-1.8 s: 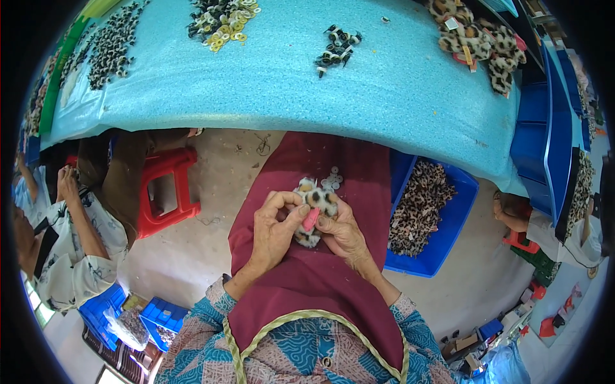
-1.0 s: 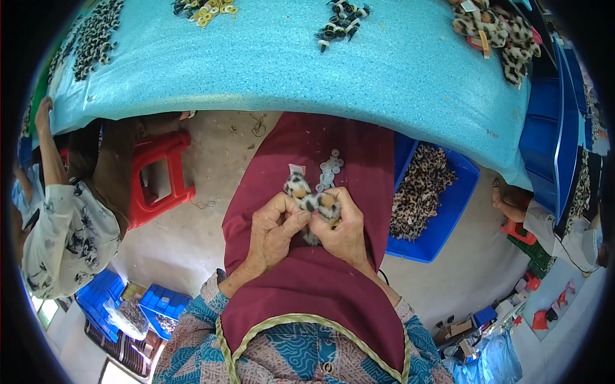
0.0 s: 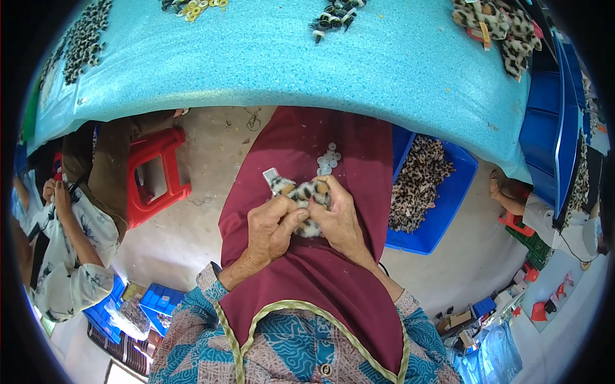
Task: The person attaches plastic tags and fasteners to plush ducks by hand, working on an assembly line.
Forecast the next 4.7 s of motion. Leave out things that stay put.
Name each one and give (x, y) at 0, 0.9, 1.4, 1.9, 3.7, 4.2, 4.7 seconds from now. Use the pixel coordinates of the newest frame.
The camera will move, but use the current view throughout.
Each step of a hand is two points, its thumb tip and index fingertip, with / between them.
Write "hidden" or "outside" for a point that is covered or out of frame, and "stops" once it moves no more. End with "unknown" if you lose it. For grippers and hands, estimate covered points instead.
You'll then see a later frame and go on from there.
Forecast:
leopard-print plush toy: (304, 203) (309, 202) (311, 199) (306, 200) (304, 205) (311, 218) (311, 217)
left hand: (305, 211)/(295, 215) (300, 205)/(294, 216) (303, 199)/(296, 207) (322, 223)/(308, 221) (290, 188)/(310, 186) (299, 192)/(314, 201) (296, 196)/(316, 199)
right hand: (310, 201)/(314, 189) (306, 201)/(317, 189) (316, 216)/(313, 192) (313, 206)/(310, 195) (316, 219)/(322, 189) (326, 196)/(328, 189) (326, 194)/(328, 195)

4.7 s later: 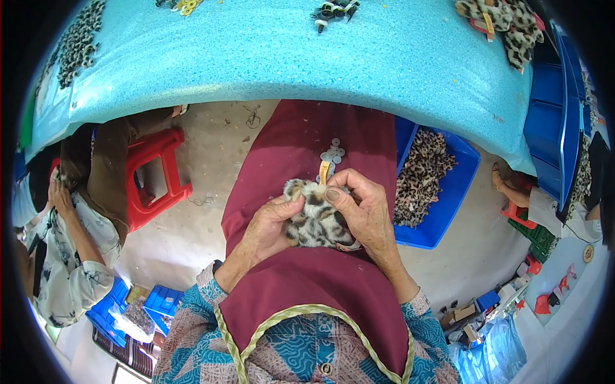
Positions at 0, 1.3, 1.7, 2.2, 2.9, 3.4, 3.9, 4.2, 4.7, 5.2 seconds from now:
leopard-print plush toy: (314, 215) (301, 187) (299, 186) (299, 192) (303, 211) (315, 222) (299, 253) (307, 252) (307, 250) (306, 247)
black plastic toy eye: hidden (396, 18) (402, 22) (319, 191) hidden hidden hidden hidden hidden hidden
left hand: (299, 194)/(319, 197) (285, 172)/(297, 168) (281, 173)/(294, 167) (290, 173)/(303, 169) (310, 210)/(309, 193) (315, 225)/(314, 208) (287, 249)/(295, 246) (292, 249)/(298, 248) (287, 244)/(298, 242) (285, 245)/(296, 241)
right hand: (329, 191)/(331, 192) (401, 39)/(403, 14) (410, 33)/(405, 20) (326, 196)/(326, 182) (318, 205)/(322, 196) (331, 218)/(329, 202) (317, 267)/(316, 260) (341, 177)/(338, 170) (337, 175)/(333, 167) (333, 178)/(330, 169)

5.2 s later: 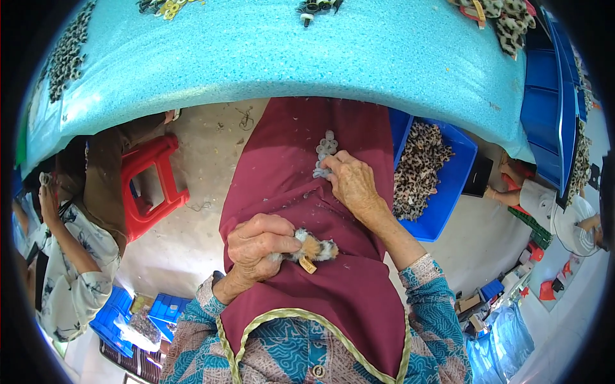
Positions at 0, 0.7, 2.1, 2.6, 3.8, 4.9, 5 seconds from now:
leopard-print plush toy: (306, 248) (305, 250) (302, 231) (287, 200) (296, 210) (300, 216) (296, 218)
left hand: (284, 247)/(295, 242) (282, 252)/(293, 246) (292, 223)/(299, 204) (279, 192)/(284, 177) (290, 219)/(297, 194) (296, 218)/(309, 195) (289, 223)/(302, 199)
right hand: (329, 175)/(326, 166) (325, 188)/(323, 176) (309, 210)/(313, 197) (285, 203)/(293, 184) (312, 193)/(307, 183) (320, 190)/(320, 194) (314, 194)/(315, 198)

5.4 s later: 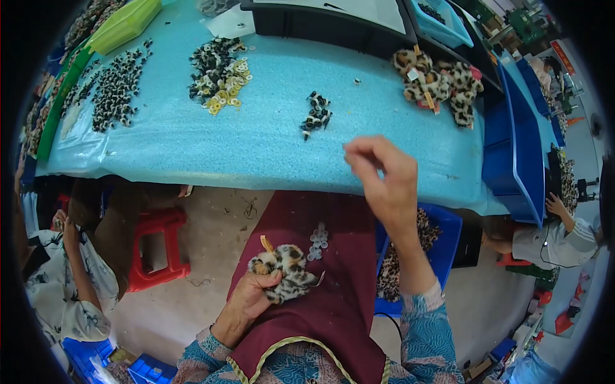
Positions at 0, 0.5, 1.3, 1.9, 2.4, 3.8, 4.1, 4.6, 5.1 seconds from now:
black plastic toy eye: hidden hidden hidden hidden (279, 268) (261, 268) (261, 268) (268, 269) (279, 270)
black plastic toy eye: (306, 134) (309, 131) (333, 150) (346, 198) hidden (330, 254) (340, 255) (344, 265) (311, 275)
left hand: (279, 273)/(288, 256) (274, 269)/(281, 251) (275, 267)/(284, 249) (272, 259)/(281, 245) (287, 269)/(294, 262) (271, 269)/(274, 255) (271, 270)/(274, 259) (279, 271)/(281, 261) (290, 273)/(291, 263)
right hand: (351, 155)/(350, 147) (313, 138)/(314, 123) (340, 159)/(334, 139) (353, 204)/(348, 190) (308, 278)/(303, 271) (333, 260)/(329, 248) (340, 260)/(339, 251) (347, 269)/(347, 262) (314, 281)/(311, 270)

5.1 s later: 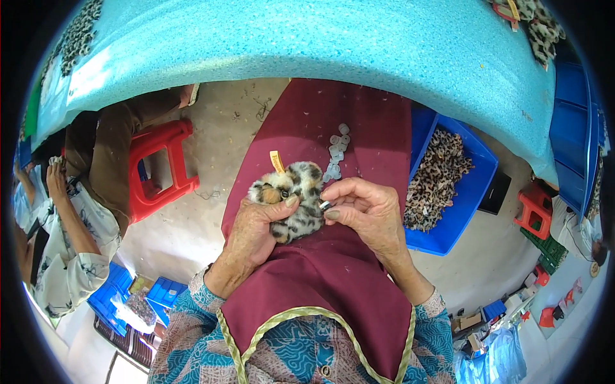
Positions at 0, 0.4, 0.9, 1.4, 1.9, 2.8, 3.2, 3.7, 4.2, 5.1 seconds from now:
leopard-print plush toy: (291, 201) (294, 202) (300, 203) (304, 213) (293, 255) (298, 260) (296, 257) (293, 261) (289, 258) (290, 241)
left hand: (298, 198)/(300, 182) (305, 205)/(303, 177) (314, 224)/(305, 202) (312, 234)/(311, 208) (302, 254)/(303, 236) (301, 265)/(305, 255) (296, 256)/(300, 252) (296, 258)/(297, 251) (293, 253)/(293, 242) (285, 236)/(303, 217)
right hand: (328, 211)/(325, 197) (324, 209)/(323, 195) (321, 213)/(322, 206) (347, 193)/(337, 185) (311, 258)/(317, 250) (342, 168)/(345, 163) (342, 179)/(344, 166) (309, 228)/(300, 230) (310, 242)/(301, 233) (310, 231)/(310, 225)

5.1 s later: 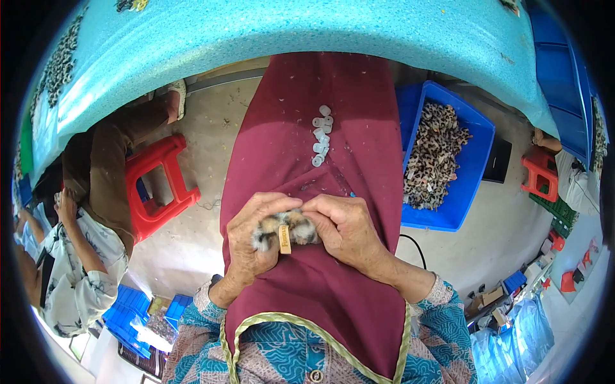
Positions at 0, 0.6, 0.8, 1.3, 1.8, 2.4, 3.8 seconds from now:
leopard-print plush toy: (285, 230) (271, 197) (273, 192) (290, 202) (294, 215) (305, 219) (306, 213)
black plastic toy eye: hidden hidden hidden hidden hidden (314, 220) (319, 201)
left hand: (281, 226)/(294, 203) (284, 195)/(278, 184) (282, 190)/(275, 183) (284, 211)/(289, 187) (285, 227)/(300, 197) (287, 203)/(306, 200) (291, 207)/(306, 200)
right hand: (305, 217)/(304, 210) (282, 199)/(290, 195) (281, 193)/(291, 192) (314, 179)/(310, 181) (310, 189)/(304, 188) (306, 188)/(310, 189) (295, 167)/(301, 177)

